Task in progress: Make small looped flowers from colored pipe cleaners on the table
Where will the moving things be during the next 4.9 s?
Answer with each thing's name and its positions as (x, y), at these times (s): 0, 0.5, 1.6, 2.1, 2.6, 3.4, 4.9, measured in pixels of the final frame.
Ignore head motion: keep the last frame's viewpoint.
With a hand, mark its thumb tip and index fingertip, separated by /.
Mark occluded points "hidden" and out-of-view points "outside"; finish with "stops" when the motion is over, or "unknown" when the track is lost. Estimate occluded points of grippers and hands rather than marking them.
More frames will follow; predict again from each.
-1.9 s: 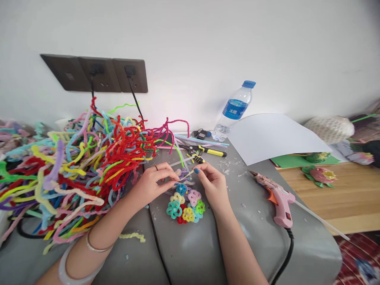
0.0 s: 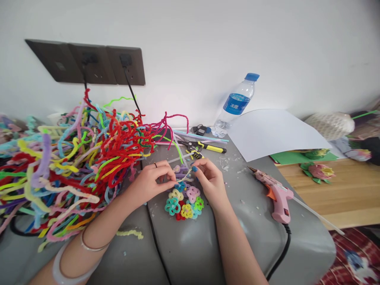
short off-white pipe cleaner piece: (185, 176) (181, 176) (171, 172) (180, 170) (182, 172) (180, 175) (165, 164)
left hand: (175, 180)/(174, 183) (170, 181)/(172, 185) (161, 172)/(166, 172) (170, 172)/(174, 175) (172, 173)/(174, 176) (170, 179)/(172, 182) (152, 167)/(152, 168)
right hand: (194, 166)/(193, 168) (189, 168)/(188, 167) (193, 165)/(190, 162) (186, 170)/(182, 167) (190, 167)/(190, 172) (187, 167)/(188, 170) (194, 166)/(190, 164)

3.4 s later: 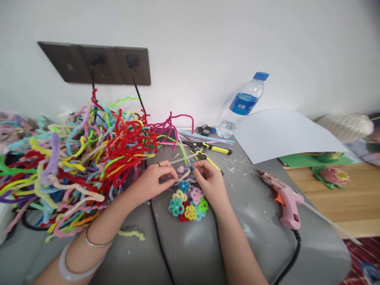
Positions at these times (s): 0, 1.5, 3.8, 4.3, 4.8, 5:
short off-white pipe cleaner piece: (184, 176) (169, 164) stops
left hand: (174, 179)/(176, 182) (156, 167)/(156, 168) (164, 164)/(173, 158) (165, 164)/(173, 159) (160, 161)/(171, 158) (161, 162)/(172, 159)

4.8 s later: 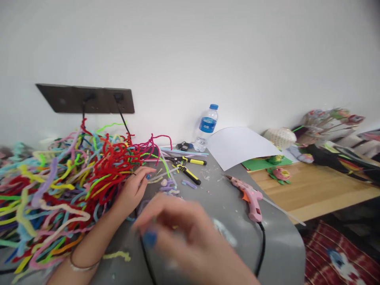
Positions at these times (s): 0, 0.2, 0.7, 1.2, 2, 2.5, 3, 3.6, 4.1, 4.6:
long light blue pipe cleaner: (188, 153) (188, 153) (188, 153) (188, 153) (176, 149) (179, 138) (194, 119) (171, 178) (171, 167) (175, 144)
left hand: (146, 176)/(155, 172) (146, 177)/(156, 173) (143, 173)/(150, 171) (146, 173)/(151, 176) (147, 174)/(151, 177) (146, 174)/(151, 177) (147, 173)/(150, 175) (153, 178)/(159, 178) (153, 185)/(150, 182) (148, 179)/(148, 182)
right hand: (164, 215)/(154, 208) (190, 177)/(188, 178) (192, 173)/(186, 185) (201, 156)/(195, 153) (185, 153)/(187, 149) (189, 144)/(191, 142) (206, 142)/(197, 151) (201, 160)/(192, 159) (197, 151)/(190, 152) (200, 153)/(194, 143)

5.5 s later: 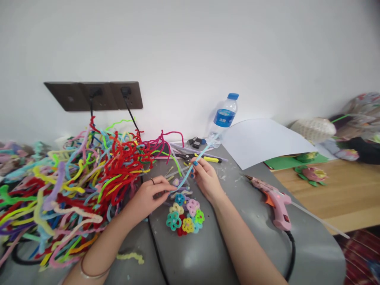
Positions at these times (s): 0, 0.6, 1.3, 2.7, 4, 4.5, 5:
long light blue pipe cleaner: (196, 162) (197, 151) (197, 150) (222, 168) (222, 160) (219, 160) (227, 179)
left hand: (167, 190)/(177, 191) (168, 197)/(171, 195) (167, 194)/(170, 196) (161, 184)/(164, 181) (163, 186)/(166, 187) (166, 189)/(169, 191) (163, 186)/(166, 189)
right hand: (193, 161)/(190, 162) (189, 164)/(187, 163) (189, 166)/(187, 164) (194, 165)/(197, 166) (198, 164)/(190, 179) (196, 167)/(189, 185) (192, 165)/(187, 169)

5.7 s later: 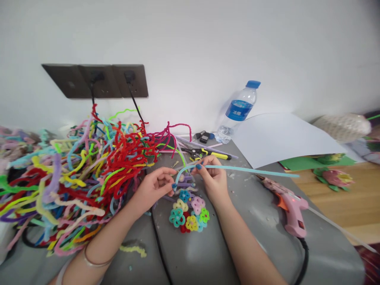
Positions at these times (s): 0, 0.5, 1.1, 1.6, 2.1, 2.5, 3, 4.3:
long light blue pipe cleaner: (231, 168) (220, 170) (216, 171) (217, 167) (216, 167) (215, 160) (217, 165) (225, 170)
left hand: (179, 184)/(176, 176) (177, 179)/(171, 181) (170, 173)/(159, 176) (175, 181)/(170, 172) (169, 180)/(172, 177) (171, 183)/(177, 176) (168, 179)/(171, 177) (184, 178)/(182, 186)
right hand: (197, 163)/(203, 166) (193, 167)/(194, 168) (190, 170)/(191, 172) (194, 166)/(193, 167) (194, 167)/(193, 167) (197, 163)/(196, 165) (193, 165)/(194, 170) (187, 174)/(188, 174)

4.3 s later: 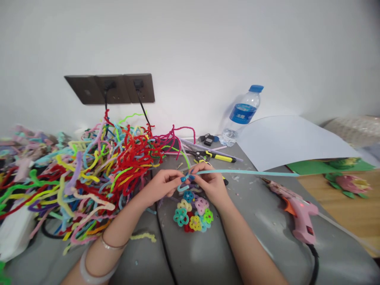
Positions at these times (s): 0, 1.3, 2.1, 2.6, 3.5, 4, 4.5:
long light blue pipe cleaner: (228, 171) (220, 191) (225, 183) (225, 181) (224, 172) (228, 178) (233, 173)
left hand: (188, 177)/(186, 186) (188, 176)/(186, 180) (182, 182)/(187, 177) (185, 184)/(188, 179) (182, 180)/(183, 179) (184, 180)/(184, 179) (176, 180)/(181, 179)

